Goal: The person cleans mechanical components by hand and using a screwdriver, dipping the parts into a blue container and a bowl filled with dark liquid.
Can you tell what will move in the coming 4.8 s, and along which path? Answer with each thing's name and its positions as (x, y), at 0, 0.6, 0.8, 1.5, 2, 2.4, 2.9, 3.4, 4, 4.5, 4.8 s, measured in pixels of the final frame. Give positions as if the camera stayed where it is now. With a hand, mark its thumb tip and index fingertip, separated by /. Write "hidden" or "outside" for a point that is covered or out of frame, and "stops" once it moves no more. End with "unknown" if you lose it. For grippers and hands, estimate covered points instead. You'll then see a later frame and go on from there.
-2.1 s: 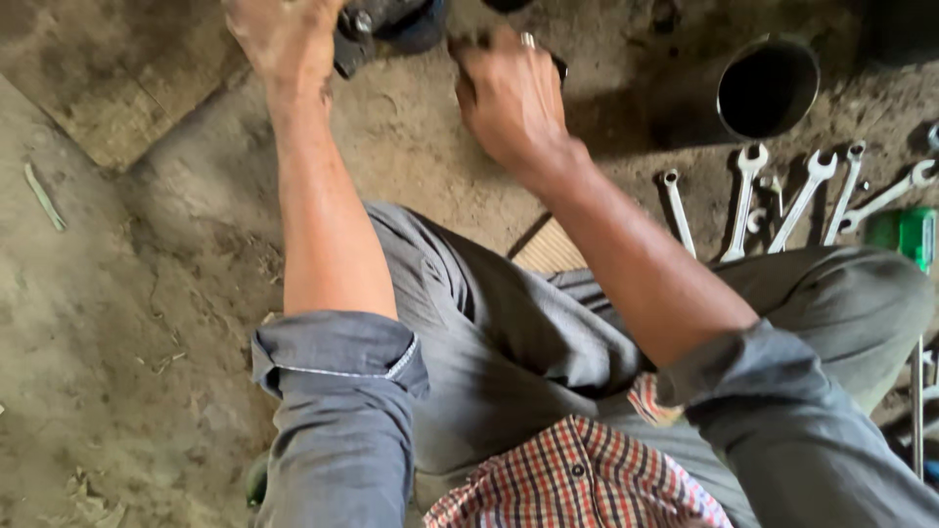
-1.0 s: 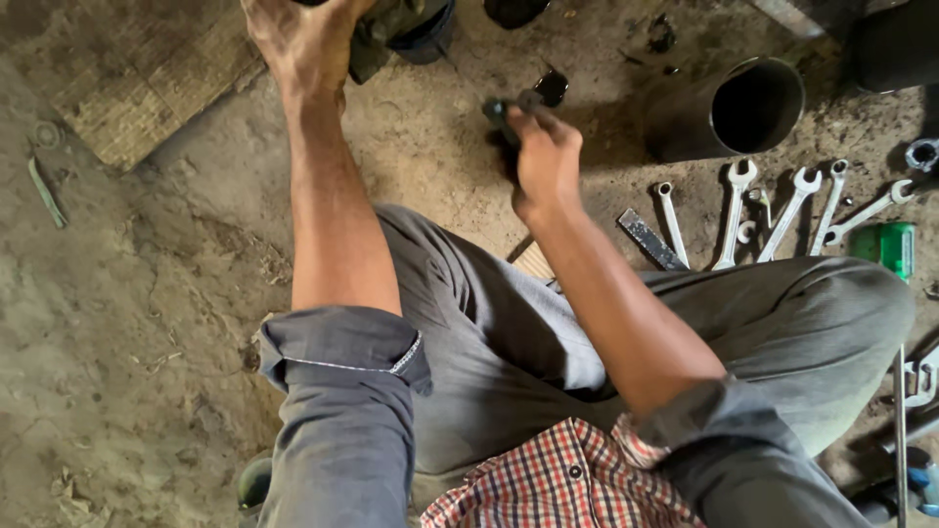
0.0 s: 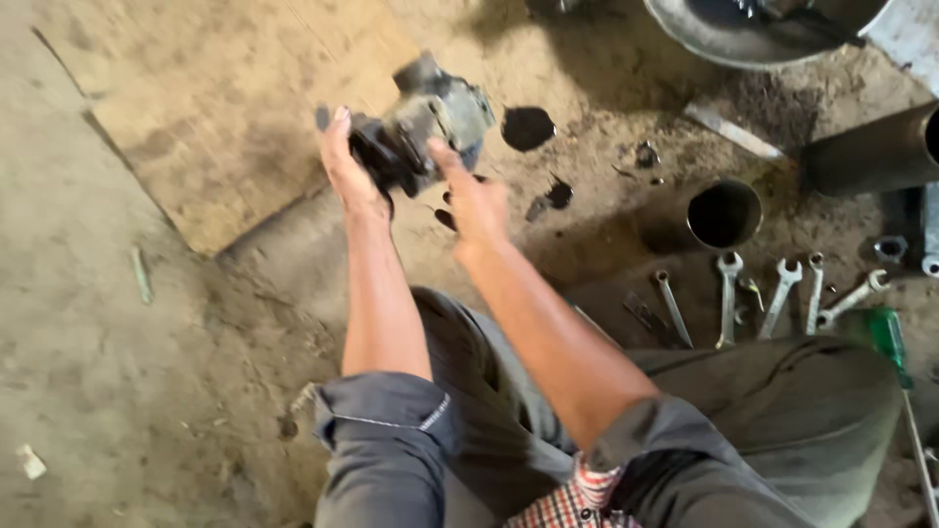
grey metal gearbox housing: (423, 129) (429, 118) (427, 122) (434, 110) (447, 113) (495, 117) (563, 101) (302, 47) (268, 102) (247, 101) (244, 115)
left hand: (337, 112)/(347, 103) (347, 108)/(388, 124) (360, 109)/(388, 120) (393, 123)/(358, 122) (433, 140)/(348, 123) (502, 144)/(388, 67) (589, 144)/outside (334, 35)/outside (304, 150)/(193, 119) (298, 128)/(210, 98) (345, 86)/(333, 85)
right hand: (435, 153)/(439, 170) (396, 99)/(431, 118) (400, 108)/(431, 110) (462, 144)/(462, 144) (495, 166)/(489, 167) (521, 196)/(502, 170) (556, 287)/(532, 237) (579, 289)/(566, 253) (577, 279)/(575, 242) (591, 277)/(593, 238) (578, 296)/(576, 257)

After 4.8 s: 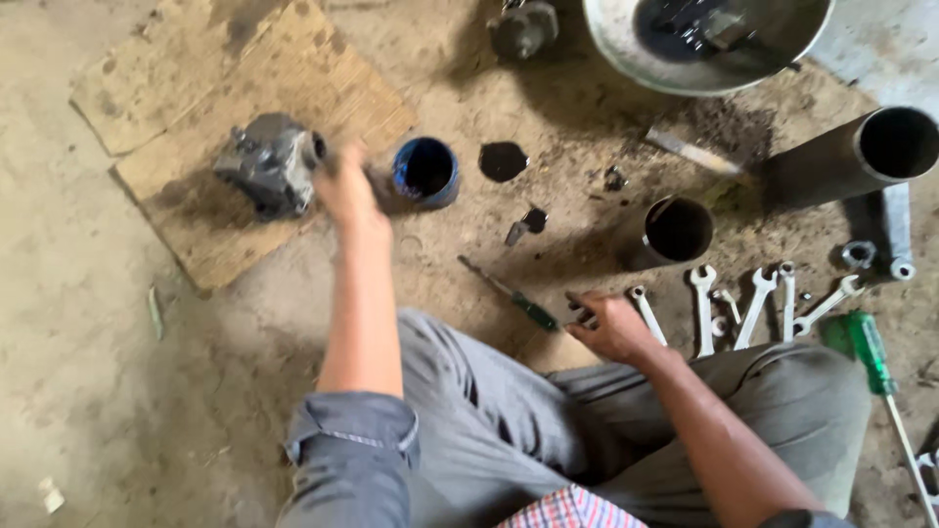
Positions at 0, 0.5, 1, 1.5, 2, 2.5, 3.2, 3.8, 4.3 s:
blue cylindrical container: (425, 172) (425, 172) (428, 175) (430, 152) (413, 146) (411, 149) (413, 151) (417, 155) (408, 141)
left hand: (357, 140)/(348, 139) (457, 197)/(453, 206) (430, 192)/(426, 207) (423, 152)/(405, 173) (422, 144)/(411, 162) (430, 144)/(415, 163) (435, 143)/(421, 159) (431, 145)/(414, 160) (418, 136)/(414, 159)
right hand: (570, 331)/(569, 294) (568, 325)/(567, 289) (570, 327)/(574, 289) (494, 237)/(508, 195) (475, 210)/(485, 169) (476, 190)/(505, 147) (484, 215)/(456, 154) (516, 231)/(496, 185) (467, 195)/(478, 157)

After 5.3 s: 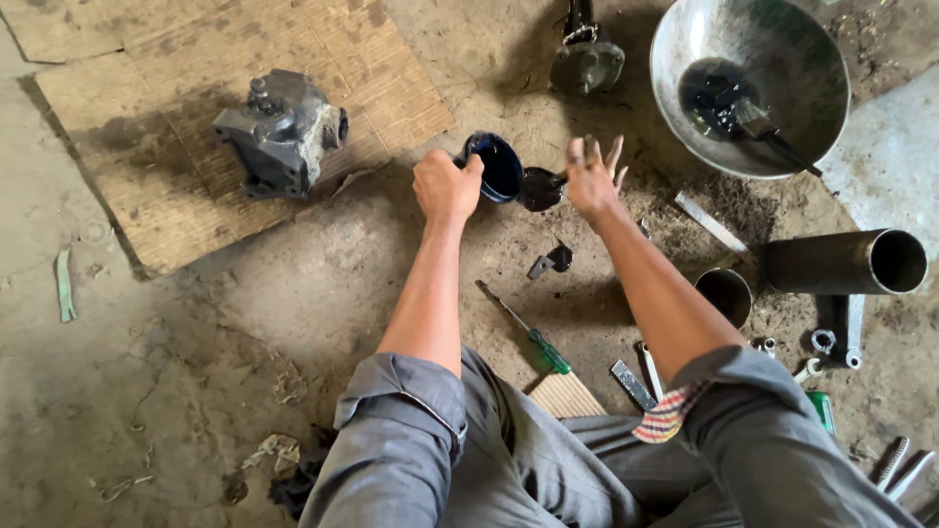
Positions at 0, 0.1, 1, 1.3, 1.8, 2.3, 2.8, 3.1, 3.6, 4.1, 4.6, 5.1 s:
blue cylindrical container: (493, 167) (493, 167) (491, 166) (489, 165) (489, 166) (489, 162) (494, 166) (496, 166) (499, 168) (494, 166) (475, 157) (479, 157)
left hand: (477, 154)/(451, 167) (481, 156)/(453, 168) (472, 150)/(444, 161) (472, 152)/(446, 163) (470, 153)/(444, 167) (467, 146)/(447, 166) (474, 151)/(448, 166) (478, 155)/(451, 167) (482, 160)/(461, 172) (472, 154)/(450, 166) (454, 152)/(440, 174) (455, 150)/(438, 171)
right hand: (574, 133)/(589, 131) (593, 135)/(557, 150) (523, 219)/(518, 192) (505, 227)/(530, 160) (502, 267)/(515, 194) (493, 227)/(510, 187) (524, 227)/(543, 182) (532, 209)/(569, 173) (563, 149)/(513, 158) (513, 216)/(517, 181) (527, 223)/(547, 183) (491, 212)/(517, 169)

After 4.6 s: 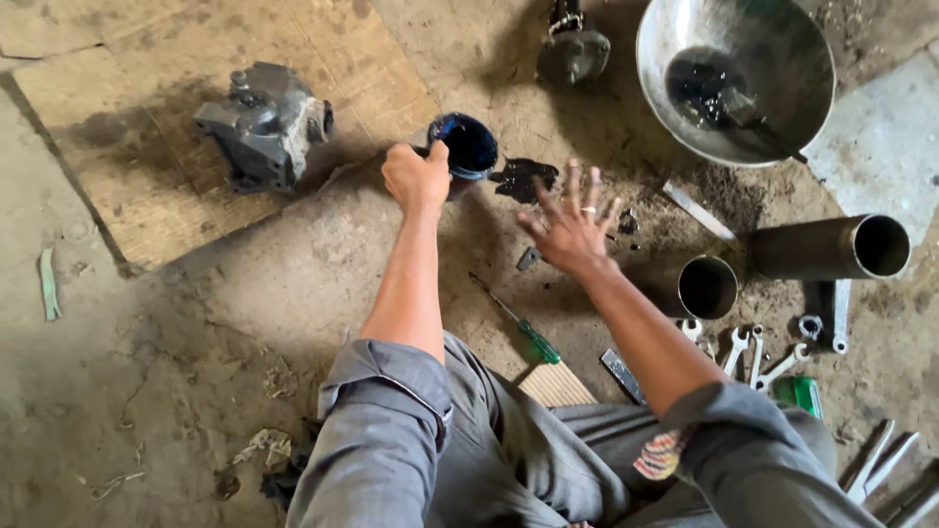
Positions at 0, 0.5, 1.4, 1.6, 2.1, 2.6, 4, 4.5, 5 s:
right hand: (516, 216)/(535, 176) (479, 205)/(506, 162) (586, 114)/(556, 123) (527, 139)/(491, 131) (486, 222)/(497, 173) (495, 229)/(499, 136) (521, 197)/(572, 168) (497, 192)/(522, 148) (534, 217)/(520, 136)

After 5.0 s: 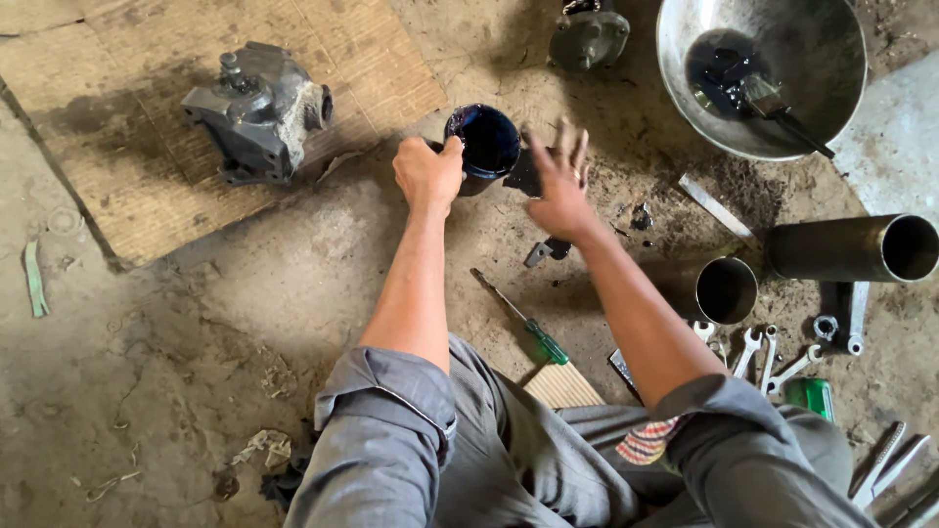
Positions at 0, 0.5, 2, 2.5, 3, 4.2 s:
blue cylindrical container: (481, 145) (480, 146) (478, 144) (483, 140) (476, 150) outside
left hand: (455, 136)/(443, 158) (454, 132)/(443, 156) (449, 137)/(431, 157) (457, 133)/(437, 153) (451, 149)/(427, 166) outside
right hand: (544, 210)/(531, 125) (544, 206)/(504, 158) (630, 175)/(555, 149) (550, 181)/(517, 122) (509, 234)/(511, 144) (559, 321)/(560, 276)

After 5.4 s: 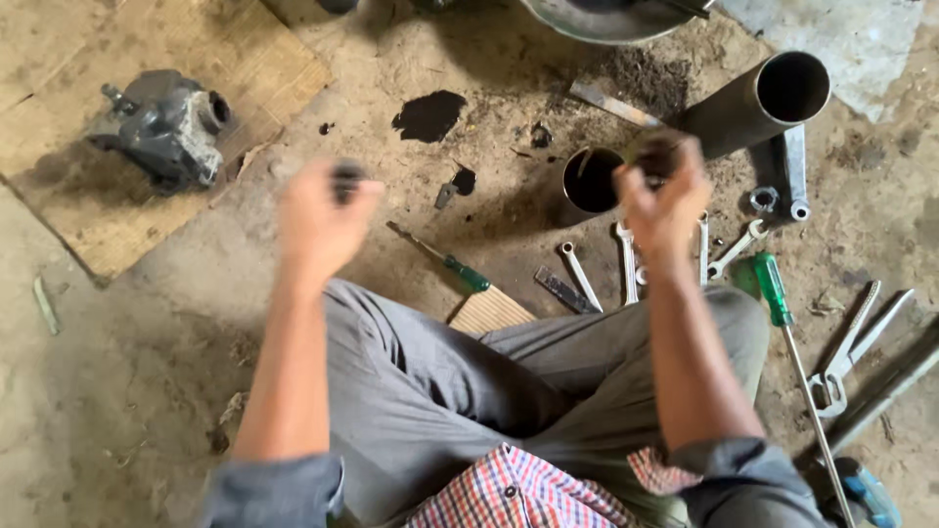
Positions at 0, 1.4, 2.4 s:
small green-handled screwdriver: (442, 258) (383, 238) (375, 245)
shorter dark metal pipe: (590, 185) (902, 244) (801, 258)
left hand: (370, 188)/(355, 178) (421, 244)/(423, 240) (438, 220)/(425, 196)
right hand: (628, 165)/(643, 145) outside (672, 183)/(700, 156)

